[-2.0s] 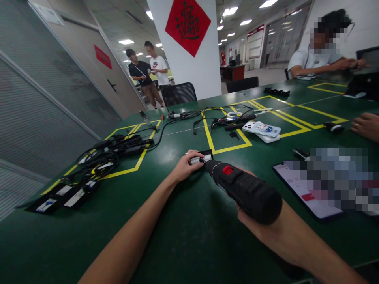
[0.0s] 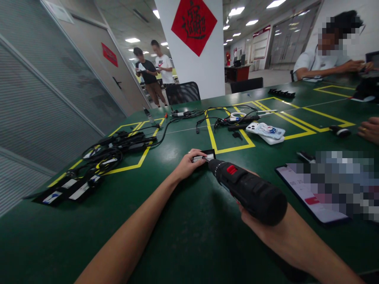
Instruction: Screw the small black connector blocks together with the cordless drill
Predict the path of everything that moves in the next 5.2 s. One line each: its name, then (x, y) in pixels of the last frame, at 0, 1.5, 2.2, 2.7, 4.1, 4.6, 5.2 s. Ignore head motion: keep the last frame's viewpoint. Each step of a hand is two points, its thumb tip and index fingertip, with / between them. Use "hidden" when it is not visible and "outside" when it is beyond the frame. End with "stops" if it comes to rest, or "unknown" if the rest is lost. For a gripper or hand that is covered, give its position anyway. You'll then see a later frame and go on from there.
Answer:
black and red cordless drill: (249, 189) (248, 191) (243, 197) (244, 196) (248, 190) stops
right hand: (243, 207)/(236, 168) (243, 209)/(236, 176) (243, 216)/(231, 173) (242, 214)/(231, 172) (243, 202)/(235, 168) (242, 204)/(235, 170) (244, 206)/(236, 170)

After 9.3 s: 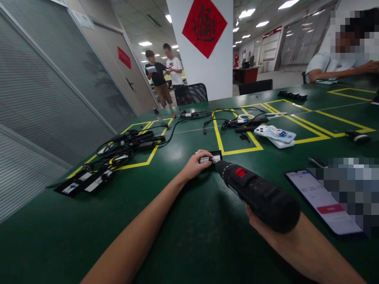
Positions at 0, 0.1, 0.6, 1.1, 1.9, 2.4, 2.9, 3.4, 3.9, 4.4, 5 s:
black and red cordless drill: (258, 193) (260, 193) (259, 192) (252, 199) (256, 197) (258, 194) stops
right hand: (251, 208)/(240, 175) (251, 208)/(242, 175) (253, 209)/(243, 177) (248, 212)/(241, 173) (247, 208)/(241, 172) (250, 204)/(239, 173) (250, 209)/(241, 177) (255, 211)/(245, 178) (252, 209)/(248, 203) (253, 211)/(243, 197) (253, 210)/(243, 193)

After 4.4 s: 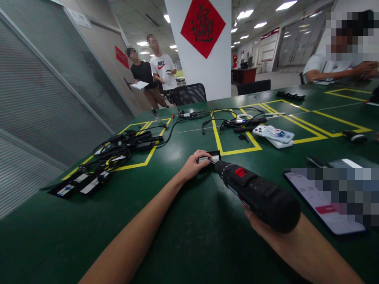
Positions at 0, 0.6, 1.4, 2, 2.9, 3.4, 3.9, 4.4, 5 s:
black and red cordless drill: (258, 193) (259, 192) (258, 193) (254, 193) (269, 203) (253, 206) (251, 207) stops
right hand: (252, 212)/(242, 198) (252, 211)/(242, 194) (252, 213)/(249, 172) (252, 213)/(248, 173) (256, 212)/(245, 176) (251, 219)/(238, 179) (249, 218)/(238, 178) (249, 220)/(236, 179) (248, 217)/(235, 179)

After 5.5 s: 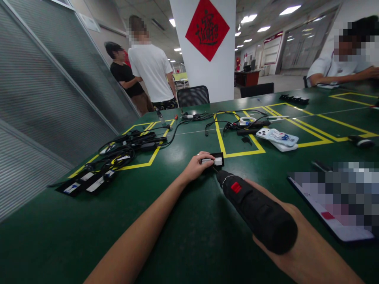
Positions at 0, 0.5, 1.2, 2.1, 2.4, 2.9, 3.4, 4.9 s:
black and red cordless drill: (256, 210) (257, 210) (253, 210) (250, 212) (247, 214) (249, 211) (248, 212) (242, 188)
left hand: (214, 162)/(216, 160) (213, 162)/(216, 160) (213, 162)/(215, 159) (213, 162)/(215, 159) (213, 162)/(215, 159) (214, 161)/(213, 153) (213, 161)/(212, 154) (212, 154)/(212, 149)
right hand: (256, 222)/(243, 181) (256, 220)/(242, 180) (253, 224)/(244, 179) (256, 228)/(246, 179) (256, 232)/(244, 180) (256, 227)/(240, 179) (256, 227)/(241, 180) (245, 206)/(234, 169)

